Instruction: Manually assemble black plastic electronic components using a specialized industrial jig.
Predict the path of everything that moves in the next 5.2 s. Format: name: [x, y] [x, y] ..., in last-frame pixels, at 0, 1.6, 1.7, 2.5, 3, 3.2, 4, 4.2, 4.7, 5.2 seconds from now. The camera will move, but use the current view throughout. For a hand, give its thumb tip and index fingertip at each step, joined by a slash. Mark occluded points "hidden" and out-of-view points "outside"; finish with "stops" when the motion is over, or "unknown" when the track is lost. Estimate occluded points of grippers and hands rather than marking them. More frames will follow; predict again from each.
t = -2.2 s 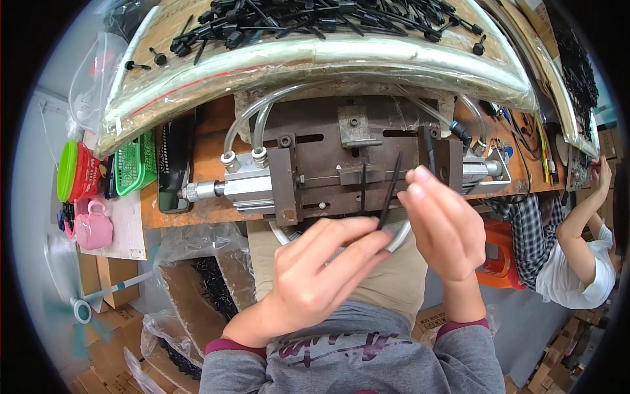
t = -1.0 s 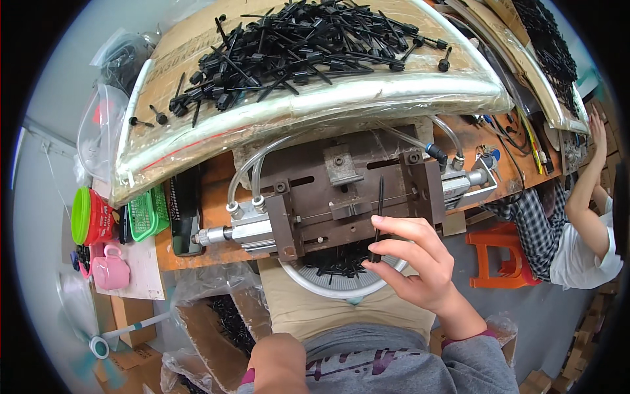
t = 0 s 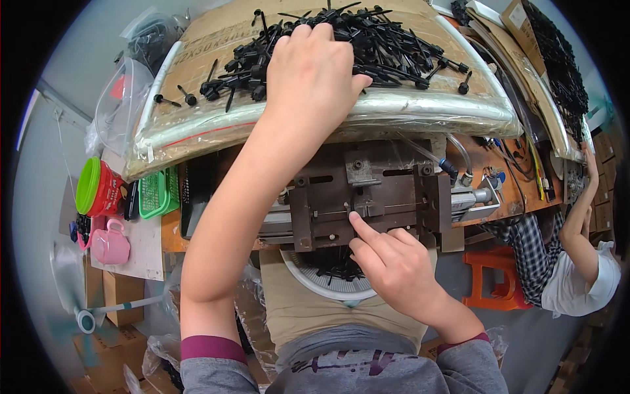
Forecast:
black plastic stem with cap: hidden [365, 203] [366, 202] [368, 220] hidden hidden hidden hidden hidden hidden
bunch of black plastic stems: hidden [374, 45] [377, 43] [387, 38] [413, 146] [400, 243] [443, 227] [433, 238] [456, 213] [427, 229]
left hand: [347, 73]/[344, 54] [366, 257]/[369, 242] [366, 257]/[369, 242] [380, 284]/[383, 257] [364, 250]/[328, 162] [368, 287]/[370, 234] [367, 260]/[371, 240] [384, 273]/[391, 246] [370, 263]/[369, 248] [398, 287]/[399, 255]
right hand: [365, 260]/[363, 247] [385, 66]/[387, 46] [388, 65]/[391, 44] [393, 51]/[403, 37] [411, 165]/[404, 154] [400, 249]/[390, 233] [435, 228]/[436, 213] [420, 240]/[418, 228] [442, 212]/[444, 196] [418, 246]/[412, 222]

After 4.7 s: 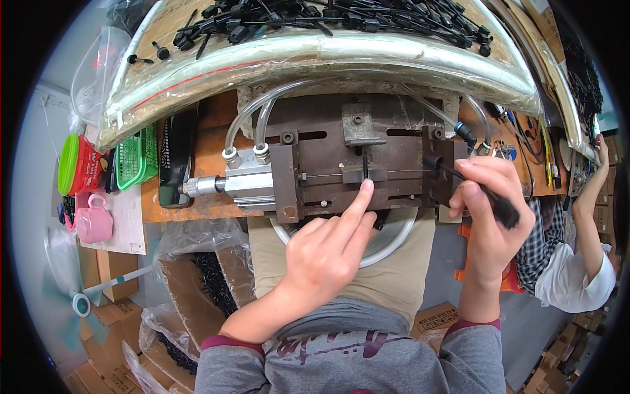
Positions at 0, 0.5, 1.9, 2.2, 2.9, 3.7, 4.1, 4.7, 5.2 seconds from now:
bunch of black plastic stems: [474, 189] [438, 204] hidden hidden hidden hidden hidden hidden hidden
black plastic stem with cap: hidden hidden [431, 203] [365, 178] [364, 162] hidden hidden hidden hidden
bunch of black plastic stems: hidden hidden hidden hidden outside [419, 215] [450, 224] [424, 244] [444, 239]
left hand: [366, 235]/[366, 219] [399, 269]/[403, 233] [383, 264]/[399, 238] [361, 248]/[367, 226] [361, 228]/[363, 214] [362, 213]/[364, 161] [359, 243]/[369, 218] [387, 261]/[390, 224] [362, 240]/[365, 221]
right hand: [459, 186]/[462, 166] [424, 222]/[422, 194] [423, 203]/[420, 183] [408, 35]/[412, 5] [376, 1]/outside [387, 206]/[390, 176] [411, 205]/[421, 179] [406, 221]/[411, 199] [418, 206]/[431, 191]

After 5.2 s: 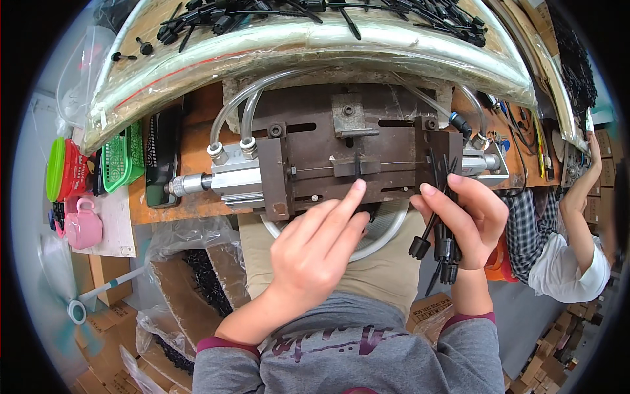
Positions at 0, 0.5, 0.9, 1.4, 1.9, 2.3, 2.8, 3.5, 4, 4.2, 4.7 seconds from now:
bunch of black plastic stems: [440, 231] [420, 242] [437, 239] [418, 243] [425, 241] [418, 242] [433, 240] [414, 269] [440, 238] [446, 242] [413, 255]
black plastic stem with cap: hidden hidden hidden hidden hidden hidden [355, 168] [356, 181] hidden hidden hidden
left hand: [355, 234]/[358, 215] [382, 257]/[387, 223] [353, 234]/[360, 212] [380, 256]/[386, 222] [347, 230]/[356, 211] [366, 237]/[368, 214] [351, 237]/[360, 213] [396, 284]/[404, 254] [352, 233]/[357, 213] [352, 227]/[359, 206] [391, 275]/[396, 246]
right hand: [412, 198]/[426, 183] [397, 215]/[410, 194] [407, 205]/[416, 186] [404, 225]/[407, 197] [407, 216]/[411, 189] [405, 223]/[409, 195] [416, 206]/[421, 182] [392, 214]/[392, 184] [439, 200]/[433, 166] [428, 208]/[432, 173] [395, 229]/[393, 194]

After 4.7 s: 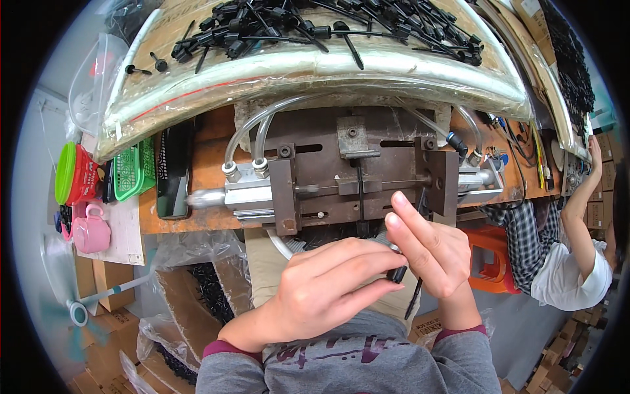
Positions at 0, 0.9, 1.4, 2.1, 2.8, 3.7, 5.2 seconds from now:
black plastic stem with cap: hidden [418, 226] [341, 185] [360, 178] [356, 204] hidden hidden
bunch of black plastic stems: hidden hidden hidden [407, 47] [492, 212] [414, 259] hidden
left hand: [391, 287]/[396, 260] [372, 254]/[387, 225] [339, 234]/[330, 222] [352, 236]/[352, 229] [176, 185]/[171, 187] [181, 161]/[167, 151] [359, 239]/[364, 220]
right hand: [395, 244]/[393, 212] [416, 208]/[406, 219] [361, 33]/[374, 11] [424, 48]/[394, 21] [476, 189]/[489, 178] [421, 250]/[412, 248] [397, 244]/[407, 227]

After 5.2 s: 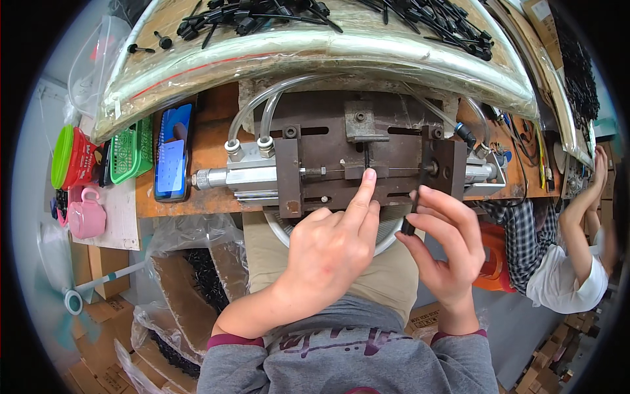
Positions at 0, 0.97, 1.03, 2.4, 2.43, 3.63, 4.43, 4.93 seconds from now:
black plastic stem with cap: [415, 199] [362, 167] [360, 168] hidden hidden hidden hidden hidden
black plastic stem with cap: hidden hidden hidden hidden hidden hidden outside [358, 200]
left hand: [363, 226]/[369, 207] outside outside unknown
right hand: [402, 232]/[414, 215] [372, 231]/[372, 221] [369, 236]/[369, 225] [334, 269]/[325, 253] [333, 270]/[325, 254] outside outside [425, 136]/[431, 99]

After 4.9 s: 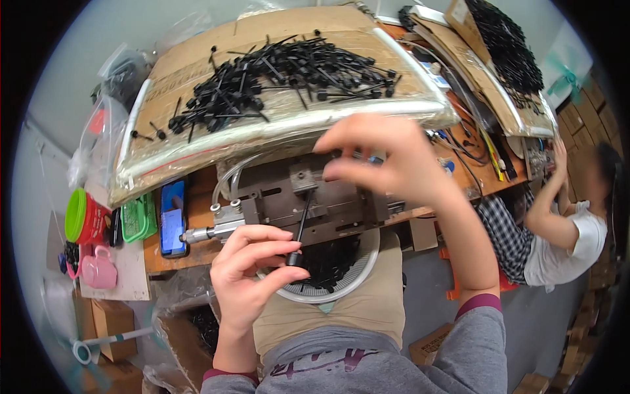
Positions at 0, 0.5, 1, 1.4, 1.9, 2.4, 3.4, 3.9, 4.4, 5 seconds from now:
black plastic stem with cap: [301, 229] [316, 206] [317, 204] [308, 212] hidden hidden hidden hidden hidden hidden
bunch of black plastic stems: hidden [328, 75] [313, 64] [326, 249] [353, 209] hidden hidden hidden hidden hidden
black plastic stem with cap: hidden hidden hidden hidden [317, 206] [306, 214] hidden hidden hidden hidden
black plastic stem with cap: hidden hidden hidden hidden hidden [335, 247] [272, 232] [314, 207] [312, 211] [316, 205]
bunch of black plastic stems: hidden hidden hidden hidden hidden hidden hidden hidden [343, 70] [375, 99]
left hand: [302, 269]/[294, 242] [331, 253]/[322, 240] [330, 255]/[321, 241] [322, 258]/[318, 227] [319, 258]/[319, 241] [318, 273]/[316, 237] [290, 279]/[265, 258] [319, 256]/[318, 242] [325, 259]/[322, 243] [326, 255]/[323, 238]
right hand: [331, 174]/[326, 149] [325, 86]/[334, 74] [336, 67]/[336, 58] [340, 221]/[320, 203] [363, 211]/[365, 199] [349, 242]/[345, 226] [318, 382]/outside [371, 108]/[369, 92] [358, 86]/[351, 71] [370, 92]/[361, 94]

